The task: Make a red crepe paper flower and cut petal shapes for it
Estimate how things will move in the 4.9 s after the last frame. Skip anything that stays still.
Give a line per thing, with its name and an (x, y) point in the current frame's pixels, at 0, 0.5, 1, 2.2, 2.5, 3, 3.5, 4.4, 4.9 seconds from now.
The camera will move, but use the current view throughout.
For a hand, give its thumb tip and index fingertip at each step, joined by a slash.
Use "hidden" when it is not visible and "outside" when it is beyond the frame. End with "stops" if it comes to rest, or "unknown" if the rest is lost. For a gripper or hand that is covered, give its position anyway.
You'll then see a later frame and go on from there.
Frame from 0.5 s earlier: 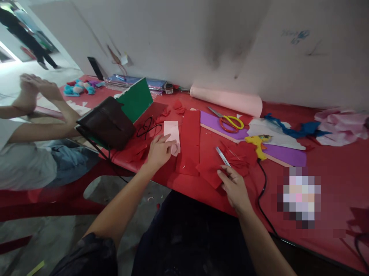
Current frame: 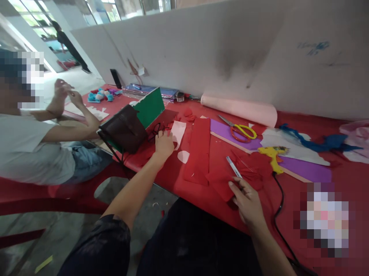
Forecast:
folded red crepe paper piece: (222, 186) (222, 187) (221, 187) (213, 184) (209, 177) (208, 176) (206, 177) (207, 178) (217, 173)
left hand: (171, 142)/(175, 136) (183, 156)/(182, 152) (181, 152)/(182, 148) (213, 177)/(210, 174) (209, 171)/(205, 168) (205, 172)/(204, 171) (201, 172)/(202, 175) (204, 177)/(204, 176) (197, 174)/(198, 172)
right hand: (229, 182)/(229, 179) (229, 182)/(226, 180) (229, 182)/(225, 180) (221, 180)/(217, 176) (220, 178)/(220, 180) (216, 177)/(214, 179) (215, 179)/(213, 182) (215, 179)/(212, 181) (229, 176)/(227, 174)

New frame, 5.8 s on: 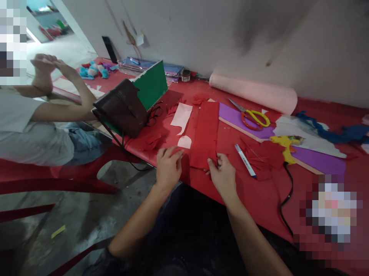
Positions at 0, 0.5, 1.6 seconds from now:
folded red crepe paper piece: (203, 156) (205, 161) (209, 163)
left hand: (181, 157)/(186, 151) (194, 167)/(200, 164) (207, 174)/(210, 166)
right hand: (209, 158)/(211, 157) (213, 162)/(217, 154) (254, 123)/(254, 111)

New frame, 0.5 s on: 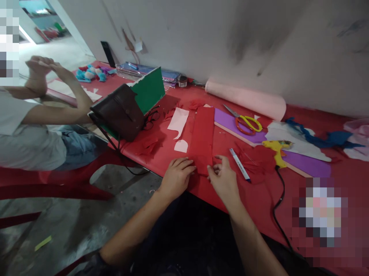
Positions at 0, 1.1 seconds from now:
left hand: (190, 171)/(196, 168) (203, 178)/(206, 170)
right hand: (209, 166)/(212, 157) (247, 128)/(247, 117)

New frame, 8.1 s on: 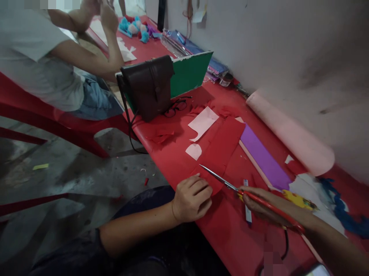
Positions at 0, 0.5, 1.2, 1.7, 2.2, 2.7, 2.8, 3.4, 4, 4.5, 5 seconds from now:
folded red crepe paper piece: (211, 182) (210, 184) (208, 184) (208, 185) (210, 193) (204, 193) (202, 194) (214, 188) (214, 191) (223, 190) (225, 183)
small pink petal template: (194, 151) (194, 151) (194, 151) (194, 151) (194, 151) (194, 151) (194, 151) (194, 151) (194, 151) (196, 151) (226, 177)
scissors with yellow and red handles: (237, 190) (237, 190) (234, 193) (230, 192) (278, 160) (271, 147) (274, 153) stops
left hand: (208, 196)/(214, 192) (206, 196)/(212, 192) (201, 195)/(209, 191) (200, 196)/(208, 192) (200, 200)/(212, 201) (197, 183)/(199, 171) (195, 183)/(198, 172) (209, 190)/(212, 183) (211, 189)/(217, 190) (190, 148)/(190, 147) (226, 172)/(224, 171)

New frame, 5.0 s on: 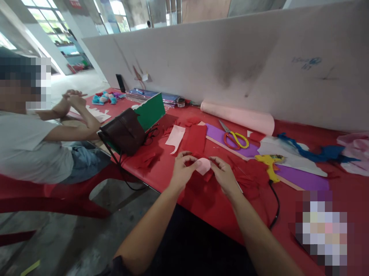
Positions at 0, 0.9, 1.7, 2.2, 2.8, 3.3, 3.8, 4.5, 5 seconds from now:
folded red crepe paper piece: (204, 170) (205, 168) (203, 169) (203, 170) (208, 163) (209, 163) (215, 155) (206, 141) (203, 144)
small pink petal template: (202, 166) (203, 167) (201, 167) (204, 171) (209, 163) (210, 163) (214, 159) (204, 142) (201, 143)
scissors with yellow and red handles: (230, 134) (230, 134) (230, 134) (230, 134) (230, 134) (230, 134) (230, 134) (230, 132) (243, 146)
left hand: (199, 162)/(198, 161) (200, 164)/(198, 163) (198, 163)/(196, 159) (206, 169)/(205, 158) (203, 153)/(205, 150) (206, 155)/(205, 151) (220, 155)/(216, 155) (207, 139)/(205, 139) (205, 144)/(201, 142)
right hand: (208, 161)/(206, 159) (211, 161)/(211, 159) (210, 162)/(209, 164) (208, 165)/(207, 159) (213, 161)/(216, 153) (214, 160)/(217, 153) (223, 156)/(226, 149) (234, 142)/(237, 131) (238, 161)/(239, 152)

